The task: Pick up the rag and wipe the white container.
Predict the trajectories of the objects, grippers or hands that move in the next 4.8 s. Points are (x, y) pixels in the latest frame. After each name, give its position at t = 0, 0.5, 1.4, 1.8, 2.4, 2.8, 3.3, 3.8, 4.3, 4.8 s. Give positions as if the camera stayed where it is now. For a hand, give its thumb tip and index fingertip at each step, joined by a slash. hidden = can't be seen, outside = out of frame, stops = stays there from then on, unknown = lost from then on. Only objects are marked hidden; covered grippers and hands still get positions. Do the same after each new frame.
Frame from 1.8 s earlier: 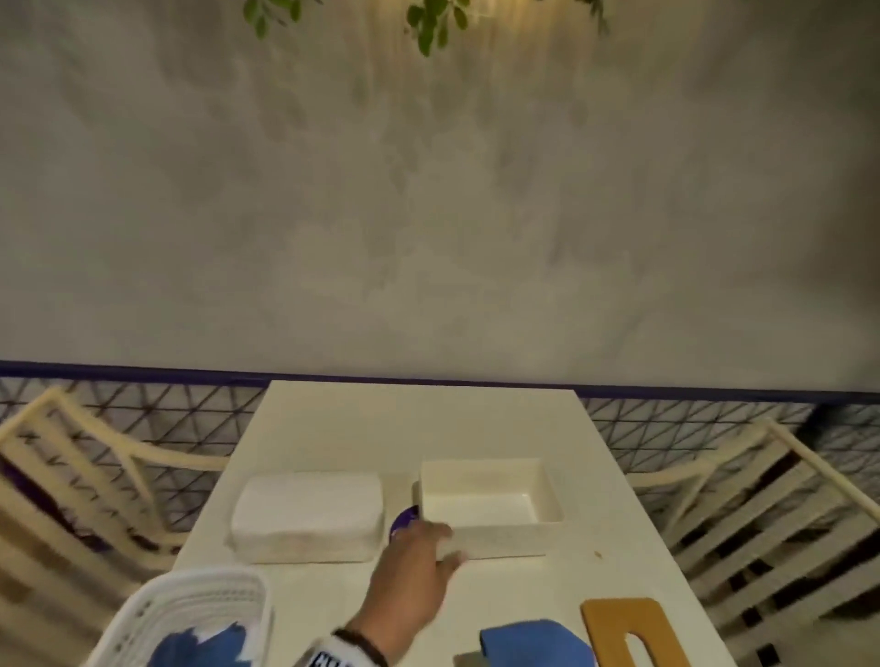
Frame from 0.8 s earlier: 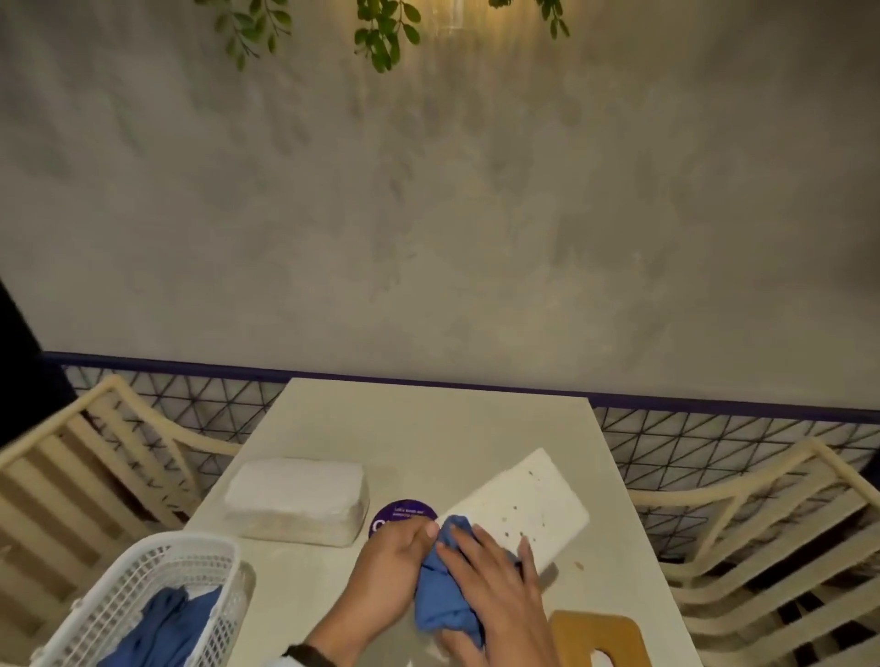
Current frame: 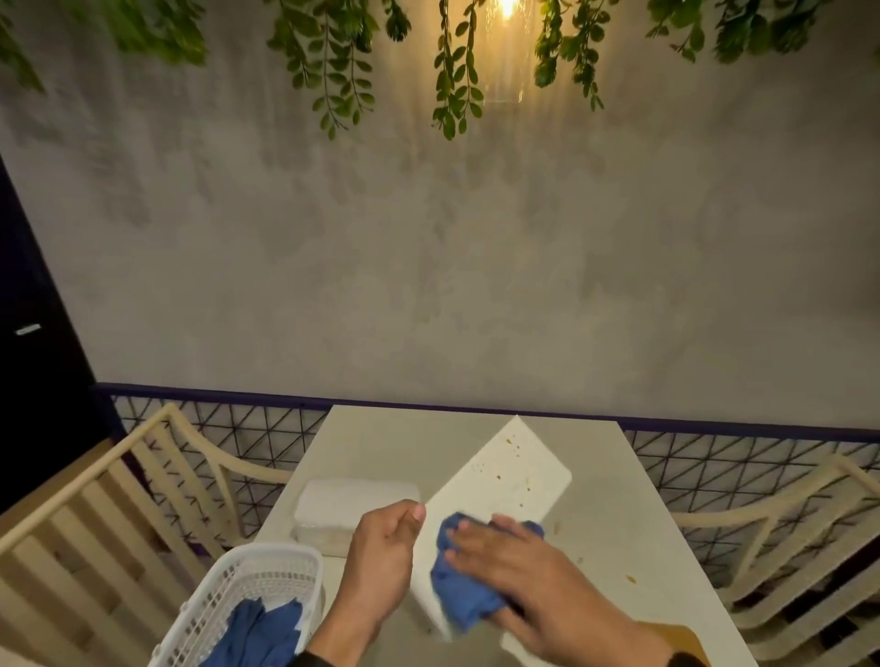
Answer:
white rectangular plastic container: (488, 520) (507, 516) (501, 519) (508, 532) (506, 516) (507, 527) (492, 530) (498, 524) (494, 514) (482, 531)
blue rag: (472, 571) (471, 579) (470, 503) (500, 477) (483, 544) (492, 485) (505, 505) (502, 528) (474, 518) (503, 485)
left hand: (417, 502)/(417, 544) (439, 496)/(426, 542) (418, 473)/(465, 509) (462, 512)/(479, 512) (447, 510)/(465, 499) (453, 514)/(471, 504) (440, 509)/(458, 509) (440, 503)/(449, 518) (433, 491)/(443, 519) (426, 499)/(443, 523)
right hand: (465, 585)/(439, 546) (465, 601)/(436, 562) (457, 526)/(439, 476) (482, 499)/(466, 461) (482, 567)/(452, 518) (476, 503)/(469, 459) (498, 512)/(477, 473) (499, 545)/(468, 508) (455, 535)/(440, 500) (500, 500)/(483, 460)

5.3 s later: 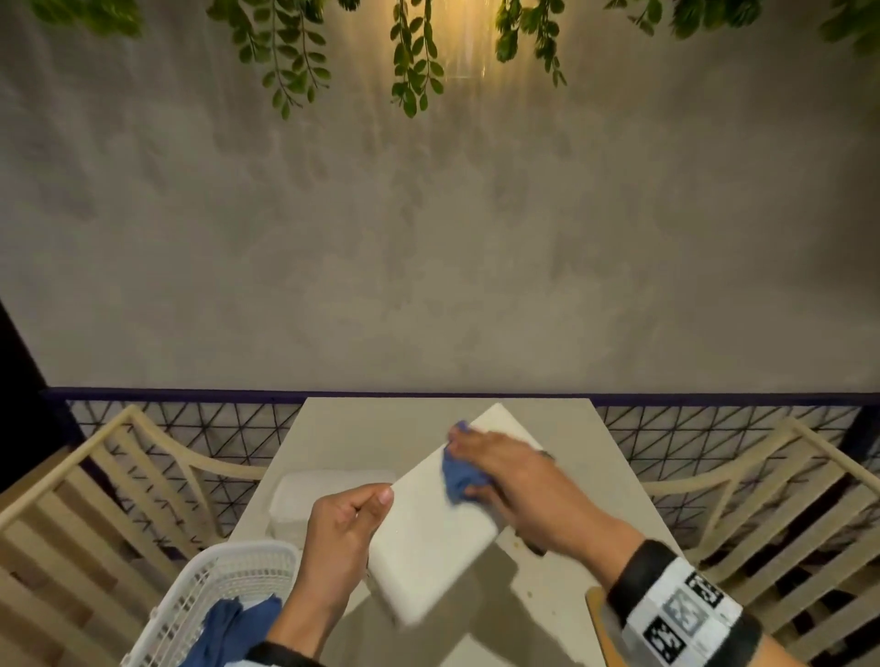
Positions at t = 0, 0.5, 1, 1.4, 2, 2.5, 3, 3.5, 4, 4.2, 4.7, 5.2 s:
white rectangular plastic container: (451, 514) (455, 497) (460, 518) (447, 535) (444, 531) (434, 533) (449, 534) (453, 519) (493, 543) (505, 556) (485, 556) (458, 530)
blue rag: (470, 468) (466, 440) (455, 471) (475, 461) (484, 439) (486, 476) (472, 539) (510, 450) (519, 442) (525, 477) (573, 476) (467, 468)
left hand: (392, 490)/(405, 507) (401, 477)/(409, 497) (401, 484)/(399, 514) (418, 510)/(416, 513) (423, 471)/(421, 496) (404, 479)/(403, 499) (415, 487)/(417, 513) (418, 474)/(423, 495) (459, 487)/(464, 516) (470, 499)/(473, 529) (443, 534)/(437, 529) (449, 497)/(442, 498)
right hand: (461, 480)/(445, 446) (448, 468)/(438, 432) (448, 487)/(426, 451) (473, 457)/(457, 440) (467, 449)/(456, 426) (490, 494)/(466, 465) (467, 572)/(439, 549) (508, 469)/(488, 439) (518, 461)/(496, 432) (513, 509)/(485, 482) (534, 444)/(524, 434) (462, 485)/(441, 452)

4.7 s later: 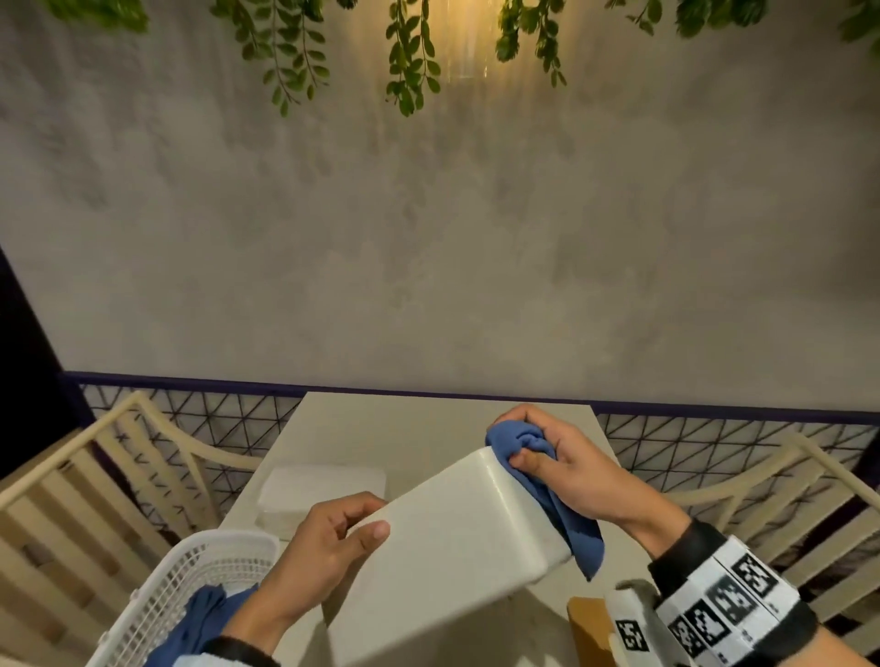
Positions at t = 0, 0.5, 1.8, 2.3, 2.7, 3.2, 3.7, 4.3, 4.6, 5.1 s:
white rectangular plastic container: (443, 557) (417, 530) (407, 513) (403, 508) (412, 495) (411, 519) (429, 519) (437, 524) (427, 516) (426, 521)
blue rag: (539, 481) (433, 469) (434, 444) (427, 445) (411, 522) (445, 464) (461, 456) (449, 447) (462, 511) (503, 497)
left hand: (399, 533)/(401, 527) (408, 496)/(406, 497) (375, 478)/(378, 489) (365, 475)/(367, 487) (369, 474)/(365, 485) (379, 476)/(378, 494) (378, 479)/(378, 497) (421, 474)/(411, 505) (404, 474)/(409, 498) (394, 470)/(408, 483)
right hand: (503, 448)/(492, 436) (425, 485)/(408, 451) (434, 461)/(420, 424) (416, 468)/(405, 429) (386, 542)/(361, 500) (430, 489)/(424, 443) (454, 464)/(439, 430) (446, 456)/(438, 427) (449, 533)/(431, 494) (472, 449)/(463, 437)

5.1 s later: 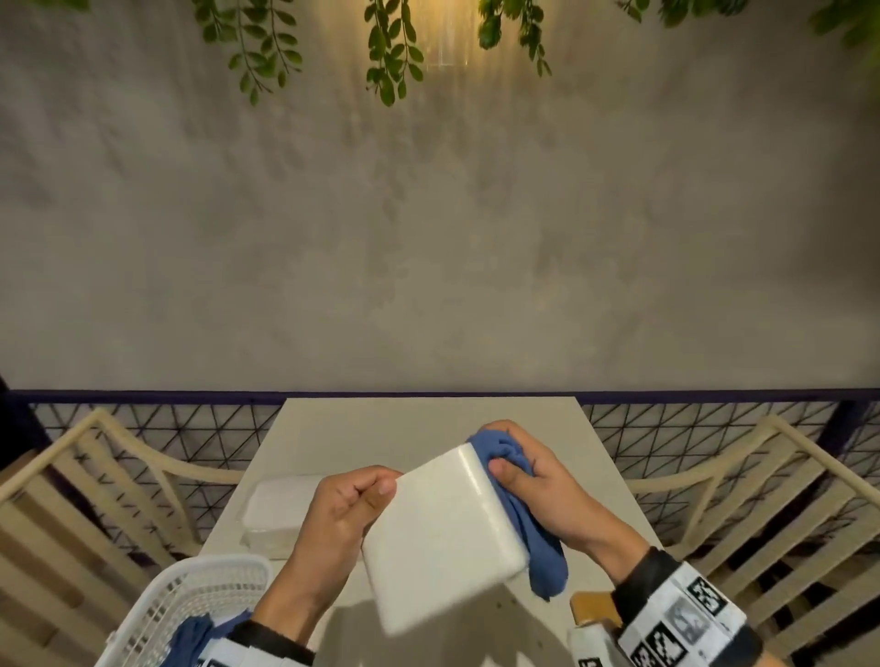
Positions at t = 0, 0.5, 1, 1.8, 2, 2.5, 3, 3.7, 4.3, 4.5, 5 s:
white rectangular plastic container: (443, 539) (482, 519) (484, 546) (485, 532) (474, 539) (456, 530) (400, 534) (426, 560) (462, 517) (450, 515) (433, 504)
blue rag: (520, 506) (459, 483) (475, 492) (476, 470) (471, 487) (424, 570) (414, 514) (413, 510) (453, 527) (481, 502) (436, 537)
left hand: (408, 489)/(418, 498) (432, 495)/(420, 519) (426, 517)/(421, 545) (424, 504)/(416, 521) (416, 504)/(410, 524) (367, 498)/(363, 519) (339, 481)/(321, 519) (394, 537)/(399, 533) (411, 487)/(410, 521) (397, 491)/(401, 523) (367, 483)/(377, 521)
right hand: (485, 458)/(472, 444) (437, 501)/(431, 464) (467, 516)/(448, 468) (478, 495)/(454, 446) (473, 509)/(445, 462) (413, 593)/(367, 562) (407, 540)/(387, 496) (415, 518)/(382, 495) (451, 556)/(408, 499) (478, 524)/(443, 479) (443, 553)/(392, 522)

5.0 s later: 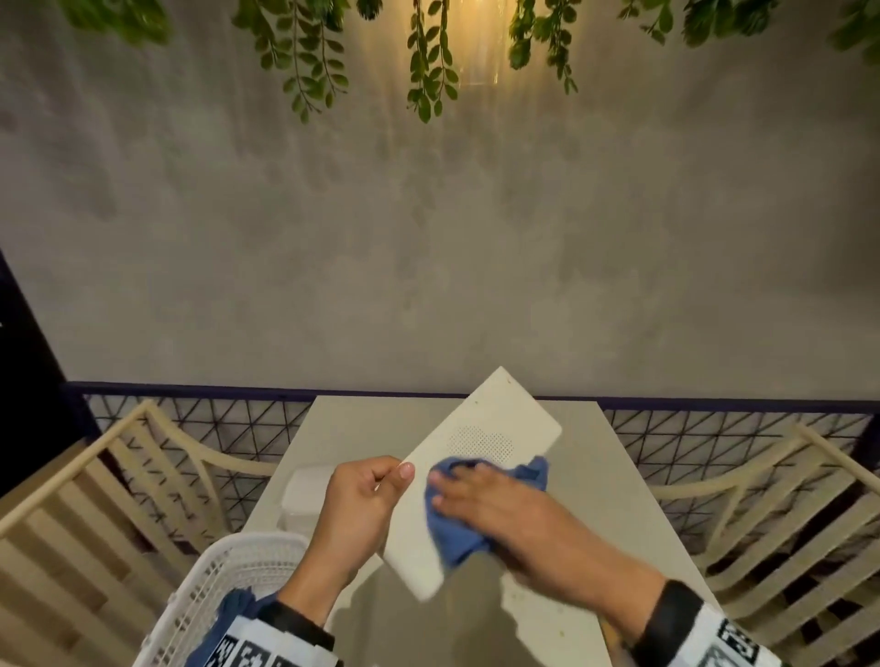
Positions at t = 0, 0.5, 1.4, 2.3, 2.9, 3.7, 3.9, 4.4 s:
white rectangular plastic container: (467, 481) (470, 500) (459, 496) (460, 496) (459, 505) (470, 515) (466, 515) (469, 547)
blue rag: (470, 509) (463, 483) (484, 499) (478, 463) (480, 448) (464, 505) (493, 447) (578, 467)
left hand: (407, 461)/(417, 493) (416, 466)/(411, 501) (400, 466)/(410, 483) (402, 468)/(414, 486) (401, 472)/(411, 490) (418, 480)/(423, 506) (425, 476)/(421, 503) (397, 507)/(388, 536)
right hand: (476, 524)/(431, 494) (459, 503)/(425, 464) (487, 526)/(444, 497) (448, 495)/(434, 448) (448, 480)/(443, 444) (444, 533)/(422, 490) (468, 469)/(458, 425) (539, 414)/(531, 414)

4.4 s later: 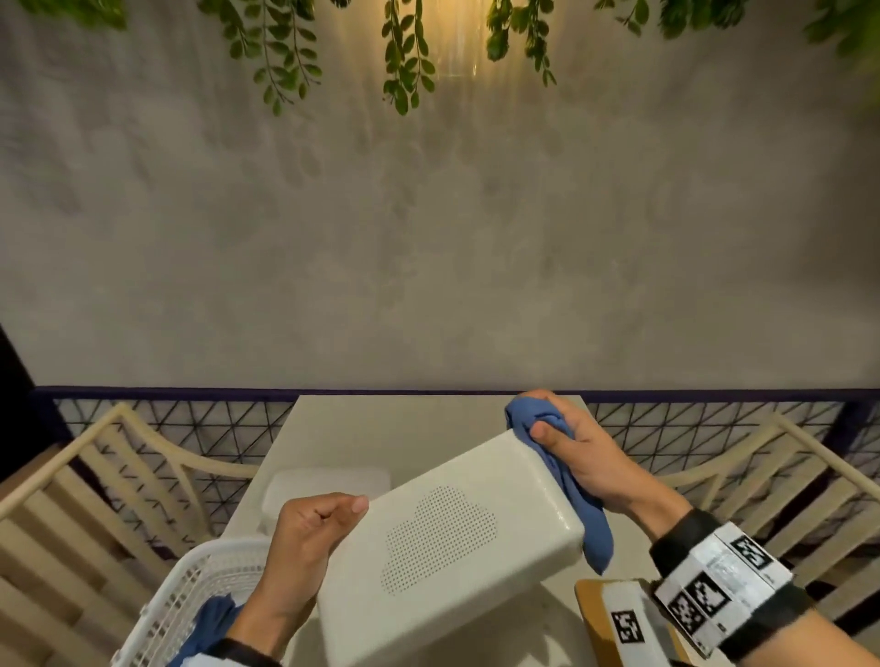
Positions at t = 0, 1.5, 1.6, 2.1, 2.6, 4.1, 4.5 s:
white rectangular plastic container: (447, 550) (465, 506) (454, 508) (464, 507) (466, 511) (505, 554) (497, 522)
blue rag: (557, 465) (473, 537) (503, 523) (486, 484) (489, 442) (485, 493) (474, 545)
left hand: (372, 512)/(365, 540) (439, 476)/(428, 487) (427, 478)/(422, 491) (439, 471)/(423, 489) (448, 468)/(437, 488) (478, 496)/(483, 505) (433, 499)/(420, 516)
right hand: (518, 412)/(510, 412) (449, 563)/(418, 517) (493, 550)/(467, 502) (471, 519)/(453, 462) (472, 455)/(470, 407) (458, 488)/(454, 464) (460, 552)/(436, 514)

